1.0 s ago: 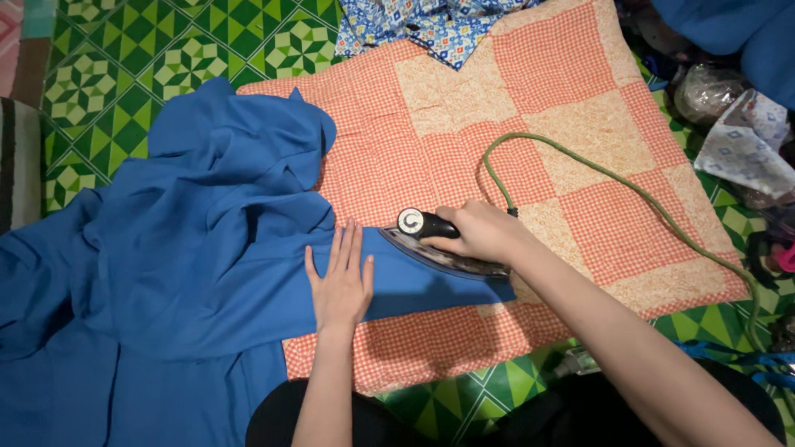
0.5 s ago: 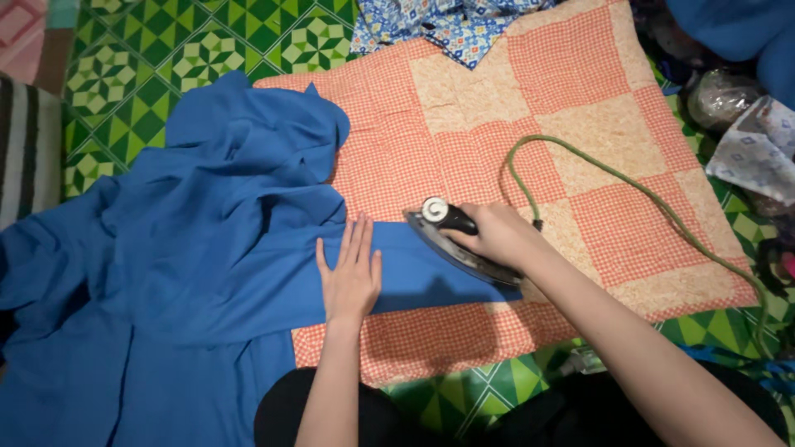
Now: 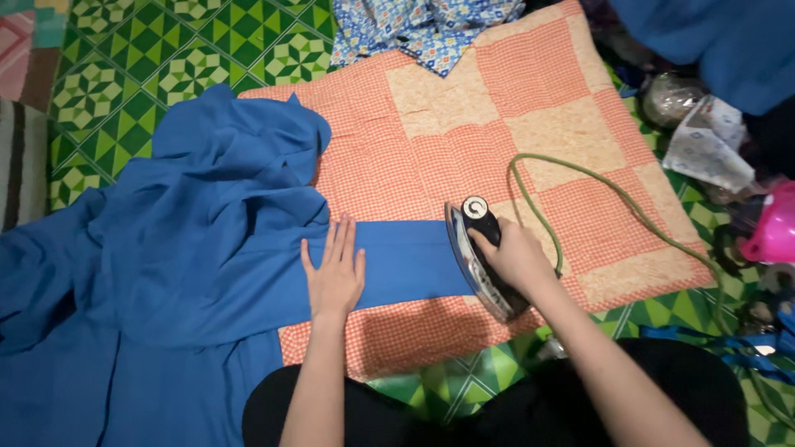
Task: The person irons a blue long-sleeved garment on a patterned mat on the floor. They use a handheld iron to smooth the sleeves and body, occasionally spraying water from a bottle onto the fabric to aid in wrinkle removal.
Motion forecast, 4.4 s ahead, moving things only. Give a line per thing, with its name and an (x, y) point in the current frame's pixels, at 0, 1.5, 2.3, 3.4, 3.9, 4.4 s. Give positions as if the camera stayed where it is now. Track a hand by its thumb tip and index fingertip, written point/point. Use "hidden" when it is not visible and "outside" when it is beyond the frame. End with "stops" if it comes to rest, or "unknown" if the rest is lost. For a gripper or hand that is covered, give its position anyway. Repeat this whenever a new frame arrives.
black electric iron with green cord: (484, 258) (477, 251) (512, 236) (601, 168) stops
blue long-sleeved garment: (199, 273) (199, 273) (199, 273) (199, 273) (201, 266) (203, 257)
left hand: (360, 252)/(350, 219) (362, 249)/(352, 216) (359, 246)/(346, 213) (393, 261)/(385, 258) (274, 287)/(276, 277) (180, 333)/(173, 298)
right hand: (471, 233)/(493, 236) (467, 222)/(486, 229) (508, 208)/(534, 210) (586, 250)/(602, 241) (482, 245)/(490, 241) (448, 278)/(444, 261)

